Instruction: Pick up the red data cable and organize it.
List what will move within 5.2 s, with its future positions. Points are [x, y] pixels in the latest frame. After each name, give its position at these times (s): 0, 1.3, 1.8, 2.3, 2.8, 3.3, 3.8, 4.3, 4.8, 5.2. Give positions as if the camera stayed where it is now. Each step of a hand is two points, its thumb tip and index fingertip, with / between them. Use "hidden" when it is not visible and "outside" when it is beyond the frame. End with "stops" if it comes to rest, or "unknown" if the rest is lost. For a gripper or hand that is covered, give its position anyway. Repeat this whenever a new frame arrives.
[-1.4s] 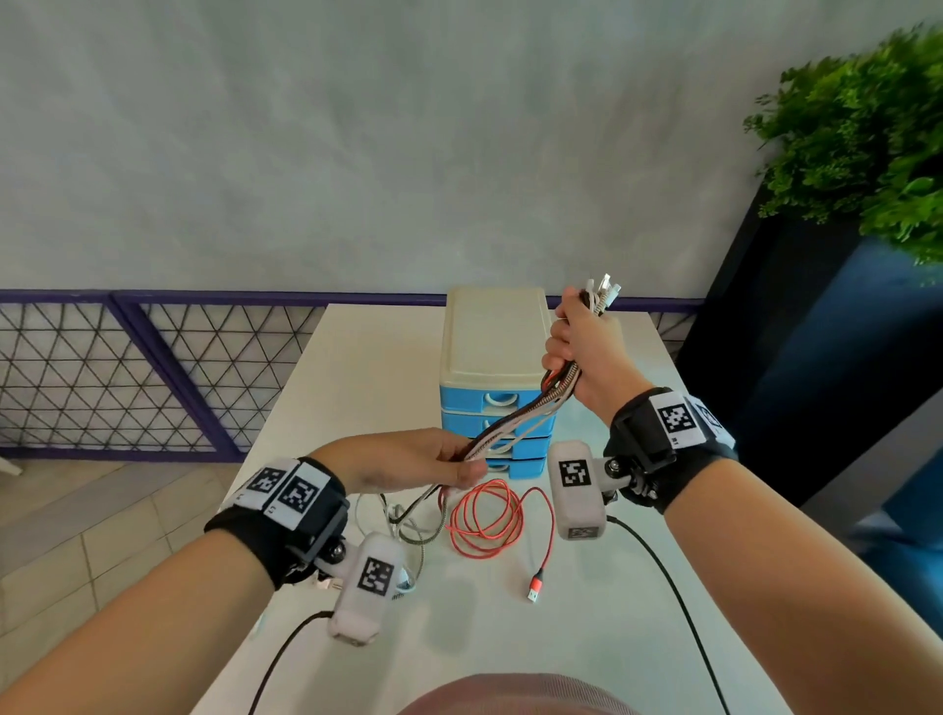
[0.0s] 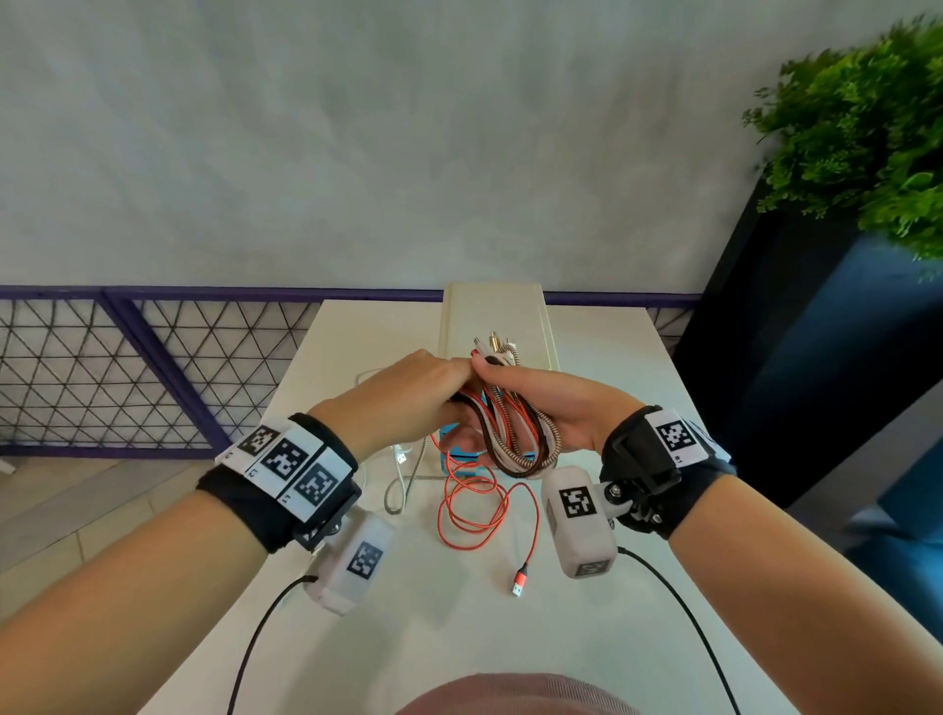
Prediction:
bundle of red, white and black data cables: [508, 427] [507, 443] [518, 384] [534, 359] [518, 404] [526, 391] [508, 397] [523, 387] [524, 403] [544, 398]
left hand: [468, 401]/[479, 392] [470, 392]/[454, 422] [418, 456]/[393, 466] [333, 355]/[315, 362] [468, 357]/[480, 427] [469, 377]/[459, 409] [515, 390]/[504, 382] [524, 405]/[509, 447] [539, 453]/[518, 475] [517, 459]/[499, 482]
right hand: [467, 367]/[447, 415] [471, 432]/[461, 432] [527, 372]/[520, 376] [519, 357]/[511, 361] [480, 395]/[477, 411] [500, 361]/[502, 379] [500, 328]/[448, 372] [498, 333]/[504, 349] [518, 307]/[525, 338] [555, 303]/[562, 330]

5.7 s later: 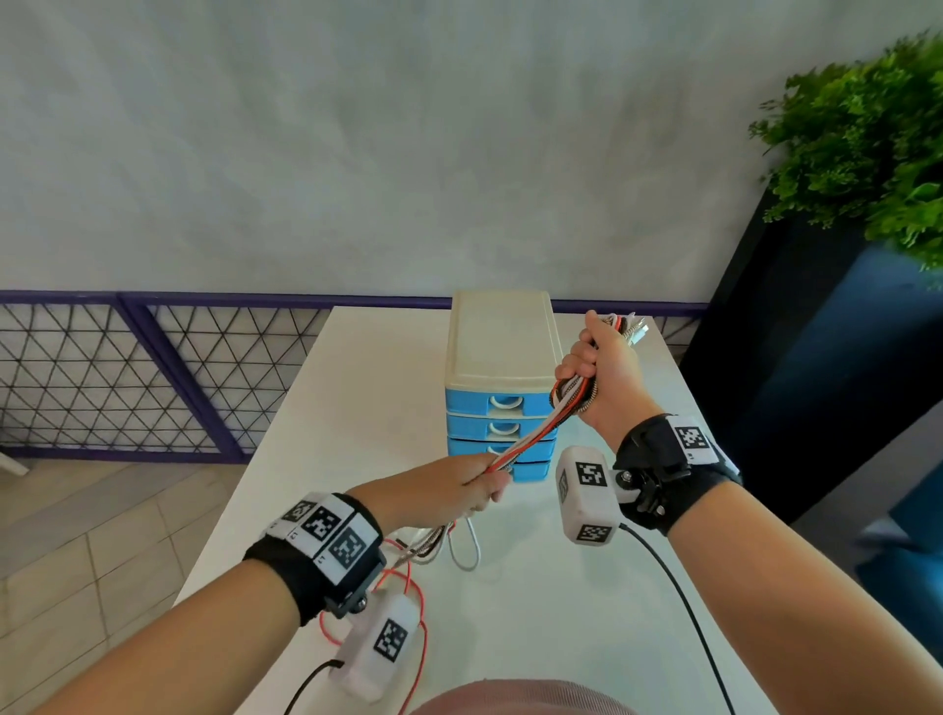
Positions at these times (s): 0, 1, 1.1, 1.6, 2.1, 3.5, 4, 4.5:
bundle of red, white and black data cables: [567, 401] [518, 441] [513, 449] [522, 446] [562, 397] [522, 398] [512, 420] [517, 400]
left hand: [509, 476]/[493, 501] [463, 401]/[457, 424] [464, 402]/[460, 422] [455, 426]/[448, 424] [381, 444]/[375, 460] [464, 439]/[458, 464] [481, 411]/[473, 423] [513, 417]/[502, 406]
right hand: [586, 314]/[590, 341] [487, 399]/[465, 421] [482, 409]/[453, 429] [472, 411]/[481, 427] [525, 359]/[536, 373] [500, 380]/[518, 399] [490, 351]/[485, 400] [485, 376]/[501, 384]

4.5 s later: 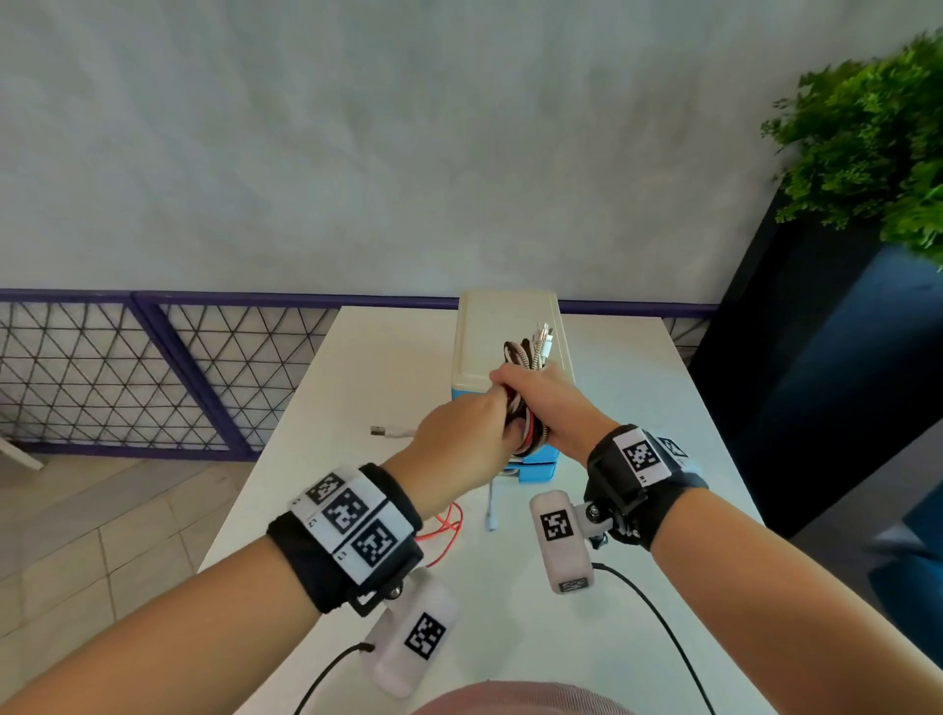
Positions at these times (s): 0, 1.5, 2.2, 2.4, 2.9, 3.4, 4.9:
bundle of red, white and black data cables: [523, 401] [548, 398] [539, 410] [524, 415] [523, 423] [541, 398] [550, 376]
left hand: [520, 418]/[509, 406] [467, 456]/[479, 468] [476, 383]/[504, 380] [497, 383]/[512, 371] [518, 402]/[521, 398] [501, 405]/[513, 441] [507, 391]/[506, 452]
right hand: [491, 377]/[507, 385] [523, 358]/[526, 363] [511, 372]/[517, 378] [492, 385]/[496, 391] [483, 378]/[483, 390] [536, 354]/[530, 366] [551, 325]/[551, 319]

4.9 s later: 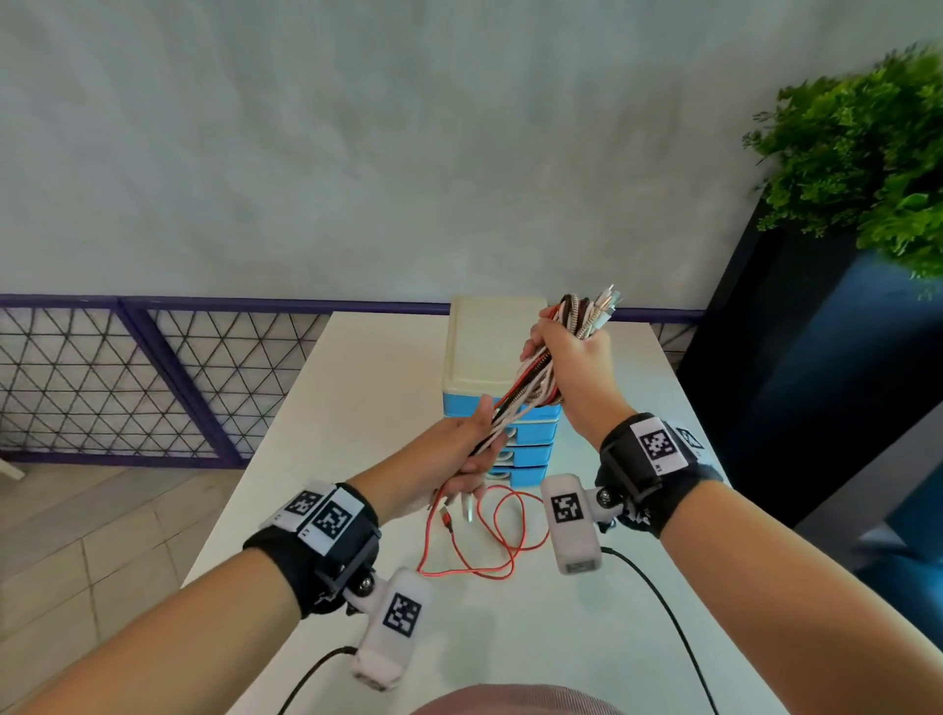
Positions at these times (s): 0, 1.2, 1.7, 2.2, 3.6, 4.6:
bundle of red, white and black data cables: [539, 379] [525, 436] [518, 444] [511, 446] [512, 430] [533, 433]
left hand: [497, 394]/[497, 454] [470, 422]/[488, 434] [488, 441]/[494, 448] [499, 467]/[491, 367] [511, 428]/[510, 433] [503, 403]/[501, 397]
right hand: [540, 329]/[540, 324] [489, 411]/[474, 428] [475, 417]/[466, 427] [468, 445]/[459, 440] [473, 413]/[475, 420] [500, 421]/[493, 419]

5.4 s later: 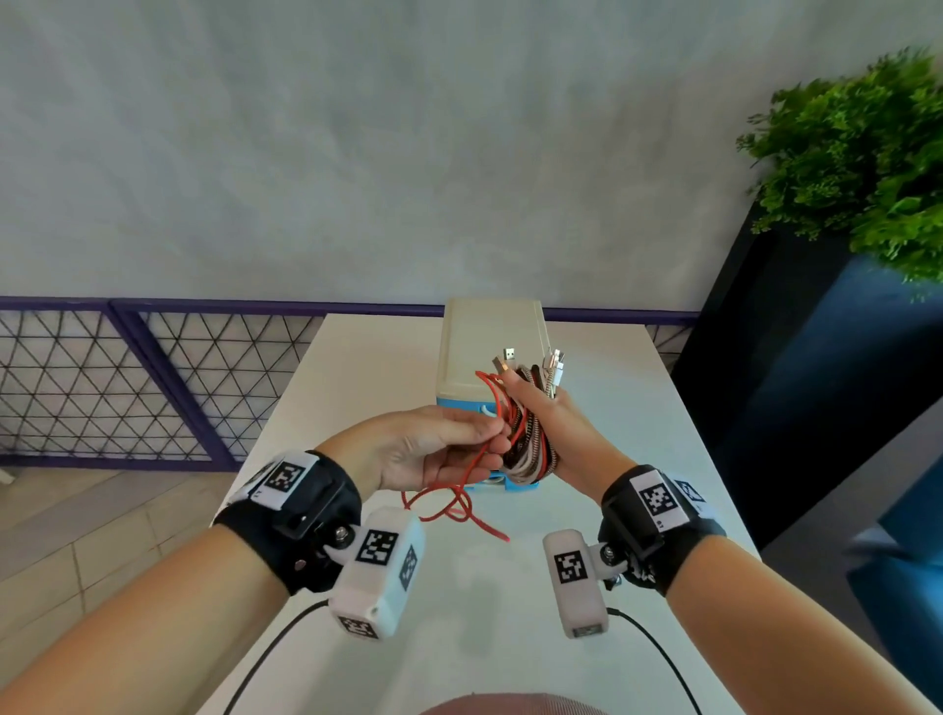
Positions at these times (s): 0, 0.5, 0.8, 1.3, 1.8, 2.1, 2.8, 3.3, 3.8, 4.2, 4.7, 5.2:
bundle of red, white and black data cables: [525, 427] [521, 434] [525, 414] [559, 392] [547, 391] [565, 383] [515, 429] [547, 421] [524, 416] [580, 381] [531, 426] [554, 435]
left hand: [500, 425]/[507, 432] [528, 445]/[528, 462] [535, 431]/[542, 448] [479, 482]/[464, 518] [476, 460]/[486, 437] [477, 457]/[479, 486] [488, 396]/[485, 401] [461, 400]/[478, 403] [519, 412]/[516, 429] [474, 459]/[481, 478] [498, 412]/[494, 397] [464, 428]/[466, 439]
right hand: [499, 373]/[495, 403] [476, 417]/[481, 415] [500, 376]/[494, 382] [542, 349]/[551, 355] [520, 350]/[528, 358] [543, 342]/[548, 348] [482, 394]/[475, 402] [515, 376]/[519, 405] [488, 388]/[499, 385] [560, 346]/[563, 350] [485, 401]/[481, 401] [518, 424]/[520, 423]

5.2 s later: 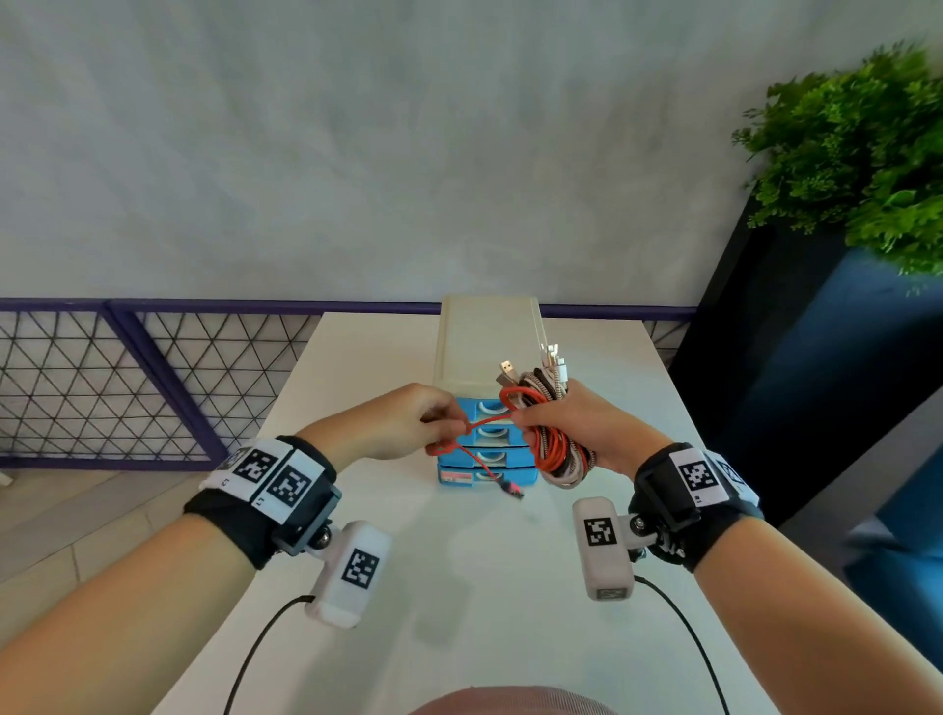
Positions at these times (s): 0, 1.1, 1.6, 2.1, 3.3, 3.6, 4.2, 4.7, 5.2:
bundle of red, white and black data cables: [551, 431] [543, 396] [540, 392] [516, 411] [527, 432] [550, 417] [524, 414] [518, 409] [522, 422]
left hand: [460, 425]/[463, 436] [406, 451]/[422, 468] [447, 424]/[458, 446] [499, 401]/[505, 404] [497, 406]/[503, 406] [462, 397]/[467, 422] [517, 404]/[507, 387] [503, 389]/[487, 375] [453, 415]/[467, 360]
right hand: [515, 421]/[516, 419] [516, 380]/[518, 373] [511, 377]/[514, 373] [488, 357]/[489, 383] [487, 413]/[486, 412] [525, 405]/[528, 393] [487, 374]/[489, 378] [493, 367]/[475, 380] [490, 424]/[490, 422]

